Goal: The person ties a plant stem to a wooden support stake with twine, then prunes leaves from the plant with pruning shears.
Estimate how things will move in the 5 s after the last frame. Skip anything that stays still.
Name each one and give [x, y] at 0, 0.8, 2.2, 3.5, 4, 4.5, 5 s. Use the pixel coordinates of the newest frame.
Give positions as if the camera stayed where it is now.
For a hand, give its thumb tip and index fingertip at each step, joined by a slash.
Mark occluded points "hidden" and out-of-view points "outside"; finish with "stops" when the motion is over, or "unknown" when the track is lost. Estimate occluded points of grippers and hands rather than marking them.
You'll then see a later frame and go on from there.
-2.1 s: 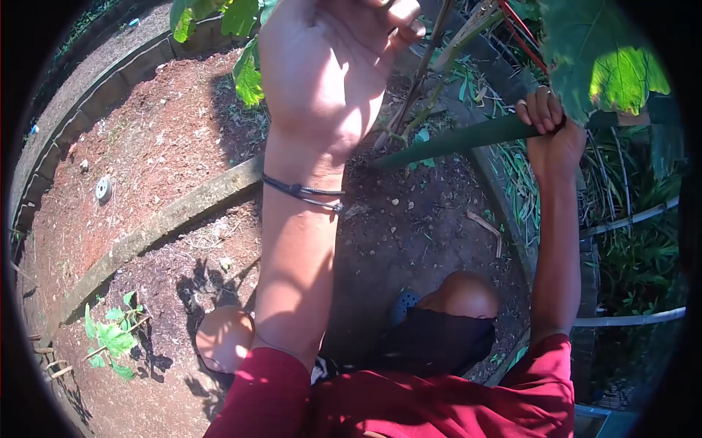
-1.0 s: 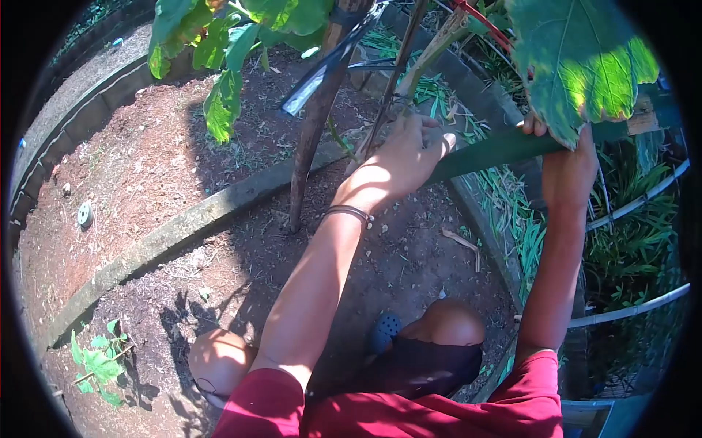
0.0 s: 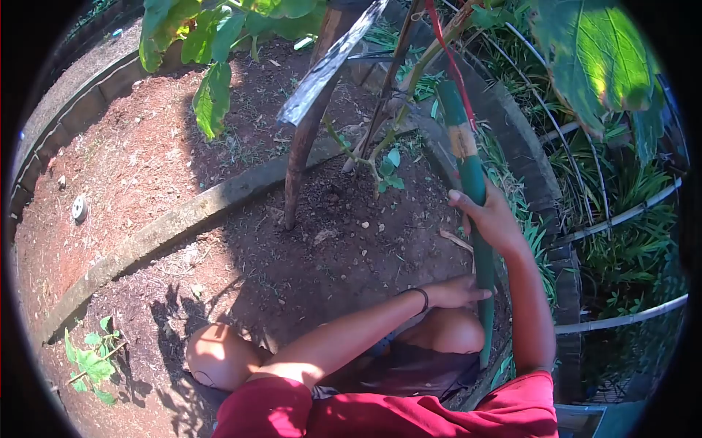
green split bamboo stake: [478, 208] [468, 273] hidden hidden hidden hidden hidden
left hand: [493, 286]/[493, 286] [439, 217]/[433, 219] [393, 106]/[382, 98] [395, 93]/[375, 79] [402, 108]/[383, 92] [413, 123]/[388, 92] [426, 149]/[404, 124]
right hand: [454, 193]/[456, 184] [449, 219]/[464, 213] [381, 124]/[377, 124] [407, 106]/[401, 112] [415, 99]/[410, 98] [391, 66]/[386, 75] [395, 69]/[393, 80]

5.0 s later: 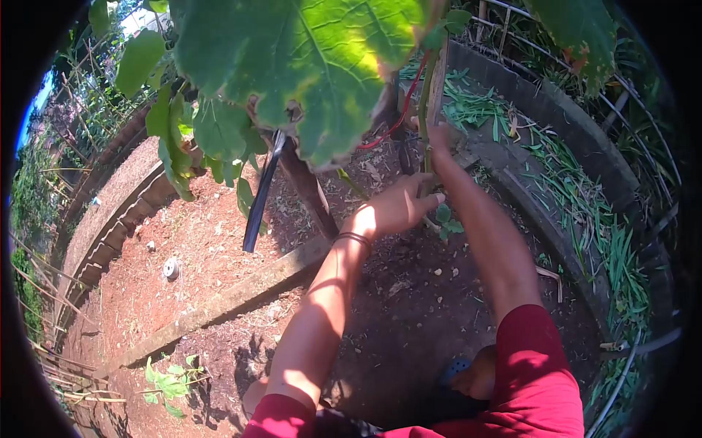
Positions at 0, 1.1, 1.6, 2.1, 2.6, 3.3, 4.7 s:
left hand: [445, 199]/[427, 175] [431, 194]/[416, 178] [435, 181]/[424, 171] [417, 183]/[401, 169] [430, 199]/[416, 184] [443, 229]/[440, 220] [454, 230]/[440, 215]
right hand: [416, 115]/[419, 127] [413, 128]/[416, 135] [433, 114]/[440, 112] [442, 105]/[444, 103] [431, 93]/[433, 88] [349, 144]/[351, 130] [403, 152]/[416, 164]

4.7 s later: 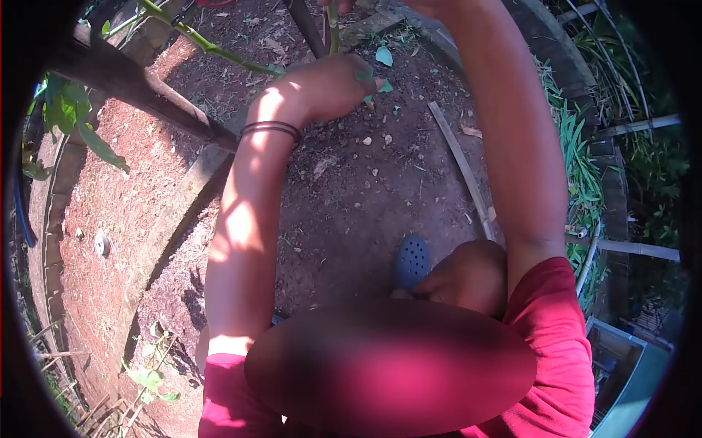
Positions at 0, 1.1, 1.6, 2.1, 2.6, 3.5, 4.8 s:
right hand: outside [619, 409]/[623, 368] unknown

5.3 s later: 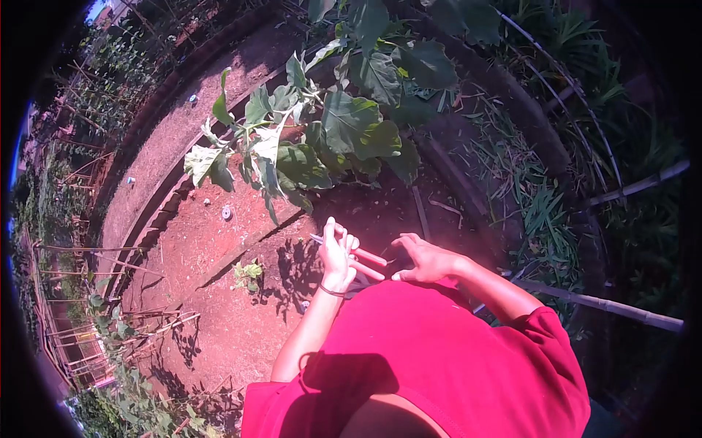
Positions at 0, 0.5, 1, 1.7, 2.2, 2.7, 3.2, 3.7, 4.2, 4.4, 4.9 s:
red-handled pruning shears: [353, 256] [396, 227] [446, 212] [449, 131] [449, 140] [437, 122] [444, 117] [436, 110] [423, 67] [415, 69] [406, 69]
left hand: [329, 218]/[339, 231] [401, 189]/[407, 200] [404, 101]/[400, 81] [356, 47]/[351, 31] [351, 46]/[344, 33] [347, 32]/[346, 31] [345, 12]/[342, 11] [353, 26]/[353, 29] [368, 37]/[373, 40] [369, 31]/[370, 40] [364, 33]/[367, 39]
right hand: [397, 279]/[397, 242] [399, 256]/[403, 232] [439, 225]/[445, 222] [442, 139]/[447, 153] [439, 143]/[452, 157] [428, 127]/[441, 141] [435, 121]/[445, 135] [430, 112]/[434, 131] [422, 56]/[416, 74] [413, 57]/[409, 74] [407, 52]/[395, 74]

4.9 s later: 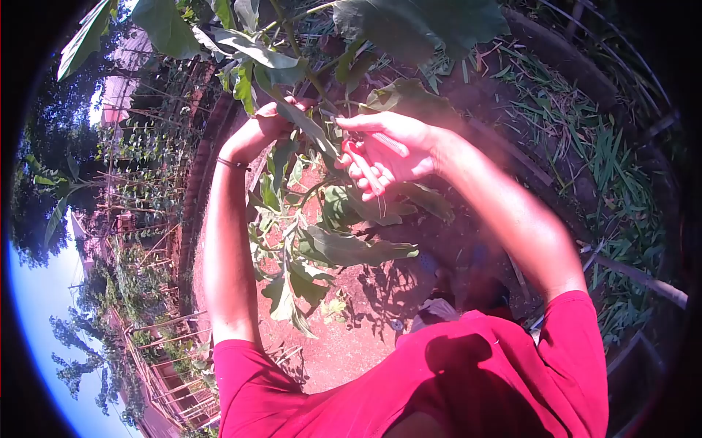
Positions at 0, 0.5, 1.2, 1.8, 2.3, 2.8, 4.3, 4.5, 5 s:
red-handled pruning shears: [353, 147] [343, 145] [337, 145] [369, 150] [474, 233] [485, 235] [494, 242] [477, 246] [460, 244]
pale green leaf sprig: hidden hidden [292, 118] [295, 158] [293, 298] [424, 261] hidden hidden hidden
left hand: [293, 109]/[307, 104] [298, 118]/[302, 112] [294, 122]/[299, 118] [273, 137]/[276, 136] [297, 256]/[303, 249] [421, 247]/[433, 247] [398, 305]/[400, 304] [428, 278]/[429, 273] [363, 220]/[377, 213]
right hand: [342, 120]/[343, 162] [328, 130]/[342, 151] [325, 130]/[327, 152] [352, 143]/[357, 172] [464, 231]/[462, 245] [480, 223]/[469, 232] [486, 250]/[497, 243] [471, 255]/[484, 243] [455, 249]/[466, 241]

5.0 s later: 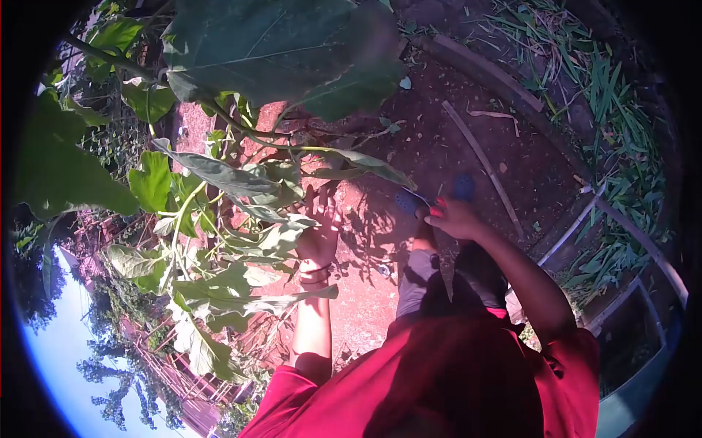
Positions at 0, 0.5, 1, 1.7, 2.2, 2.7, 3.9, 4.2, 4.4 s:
red-handled pruning shears: [435, 209] [407, 185] [411, 181] hidden hidden hidden [582, 124] [539, 184] [483, 240]
left hand: [293, 208]/[312, 190] [302, 229]/[315, 214] [305, 222]/[312, 209] [326, 218]/[330, 211] [321, 229]/[325, 219] [334, 230]/[338, 220] [435, 273]/[435, 267] [442, 317]/[440, 311] [429, 328]/[427, 327]
right hand: [429, 220]/[443, 202] [400, 199]/[410, 179] [412, 186]/[421, 170] [330, 250]/[334, 242] [333, 237]/[337, 231] [327, 216]/[332, 212] [587, 101]/[580, 97] [533, 166]/[529, 169] [470, 239]/[474, 239]

